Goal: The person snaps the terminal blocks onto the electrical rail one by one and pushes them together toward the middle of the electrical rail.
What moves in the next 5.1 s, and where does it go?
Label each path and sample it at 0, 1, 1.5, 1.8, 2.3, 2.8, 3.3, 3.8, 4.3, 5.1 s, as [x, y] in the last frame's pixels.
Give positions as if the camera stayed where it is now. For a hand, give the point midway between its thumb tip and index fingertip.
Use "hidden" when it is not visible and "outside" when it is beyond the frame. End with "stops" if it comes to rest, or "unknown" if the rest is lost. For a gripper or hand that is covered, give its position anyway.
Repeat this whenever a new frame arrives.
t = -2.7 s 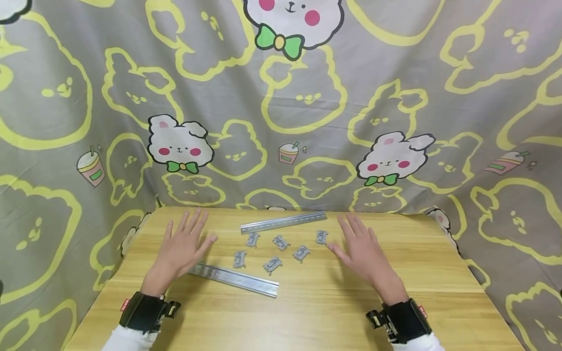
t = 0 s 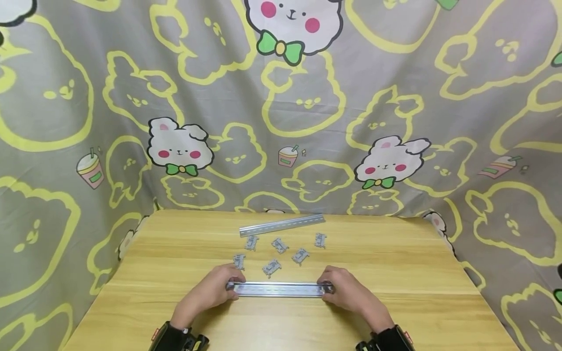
gray terminal block: [300, 256] [300, 255] [300, 254] [301, 255] [325, 262] [341, 282] [341, 285] [342, 285] [342, 287] [331, 286]
right hand: [321, 295] [303, 258] [296, 258] [299, 257] [323, 263] [344, 285] [343, 288] [345, 288] [345, 290] [333, 290]

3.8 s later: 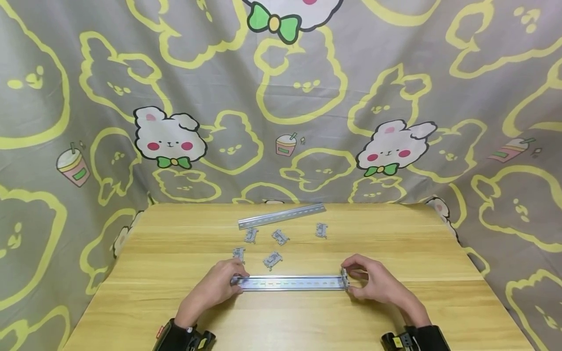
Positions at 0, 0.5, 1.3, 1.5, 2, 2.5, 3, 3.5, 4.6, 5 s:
gray terminal block: [345, 279] [345, 280] [333, 280] [326, 280] [309, 280] [291, 280] [280, 280] stops
right hand: [347, 281] [347, 283] [336, 283] [328, 284] [309, 284] [291, 283] [280, 283] [278, 282] [265, 268] [265, 266]

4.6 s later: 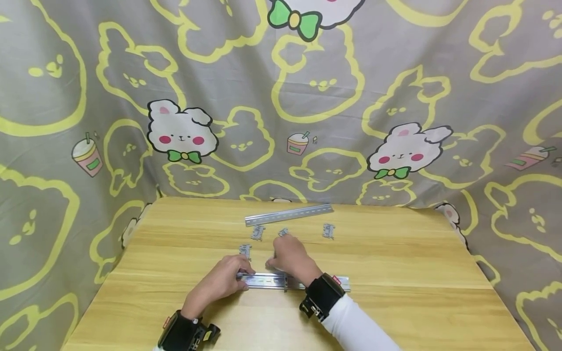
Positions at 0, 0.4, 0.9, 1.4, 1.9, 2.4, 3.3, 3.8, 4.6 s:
gray terminal block: [276, 256] [273, 255] [279, 250] [315, 263] [347, 279] [353, 282] [333, 281] [317, 281] [295, 279]
right hand: [272, 266] [272, 264] [275, 251] [312, 266] [349, 280] [355, 286] [335, 286] [318, 285] [296, 284]

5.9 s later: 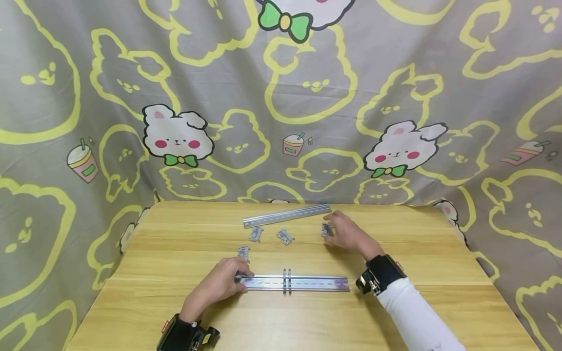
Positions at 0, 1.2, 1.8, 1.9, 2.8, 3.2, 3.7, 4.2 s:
gray terminal block: [327, 231] [337, 245] [353, 278] [352, 281] [345, 283] [332, 282] [314, 282] [299, 281]
right hand: [326, 230] [336, 246] [355, 279] [356, 281] [347, 285] [334, 286] [314, 285] [300, 285]

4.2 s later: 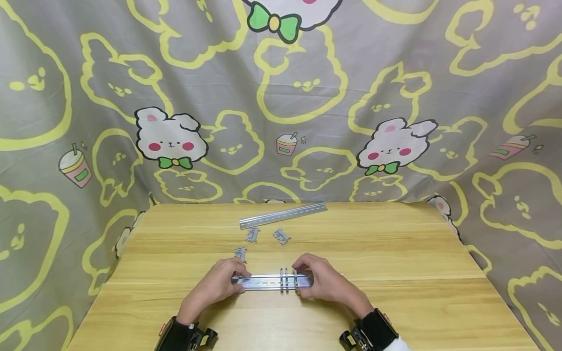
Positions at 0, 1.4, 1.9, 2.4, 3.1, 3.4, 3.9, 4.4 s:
silver metal DIN rail: [288, 283] [287, 282] [286, 276] [286, 268] stops
gray terminal block: [281, 280] [281, 280] [281, 274] [282, 266] stops
gray terminal block: [286, 280] [286, 280] [284, 274] [284, 266] stops
gray terminal block: [295, 280] [286, 280] [286, 274] [286, 266] stops
gray terminal block: [241, 254] [241, 254] [240, 252] [245, 244] stops
left hand: [247, 287] [247, 286] [247, 280] [249, 272] [250, 268] [244, 245] [246, 221] [246, 227]
right hand: [296, 283] [318, 283] [324, 278] [324, 271] [322, 265] [319, 243] [310, 218] [309, 212]

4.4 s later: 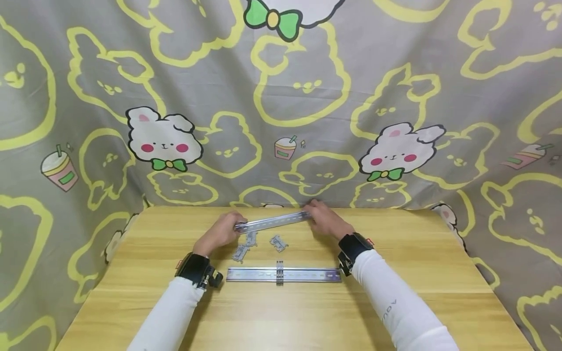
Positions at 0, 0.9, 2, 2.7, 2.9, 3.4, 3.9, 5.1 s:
silver metal DIN rail: [277, 221] [273, 221] [282, 301] [281, 312] [281, 311] [287, 311] stops
gray terminal block: [278, 244] [278, 244] [278, 244] [278, 244] [278, 244] [278, 244] [276, 243] [319, 263]
left hand: [242, 232] [235, 225] [234, 300] [236, 310] stops
right hand: [308, 218] [306, 223] [323, 303] [320, 314] [320, 314] [288, 254] [278, 247] [315, 264]

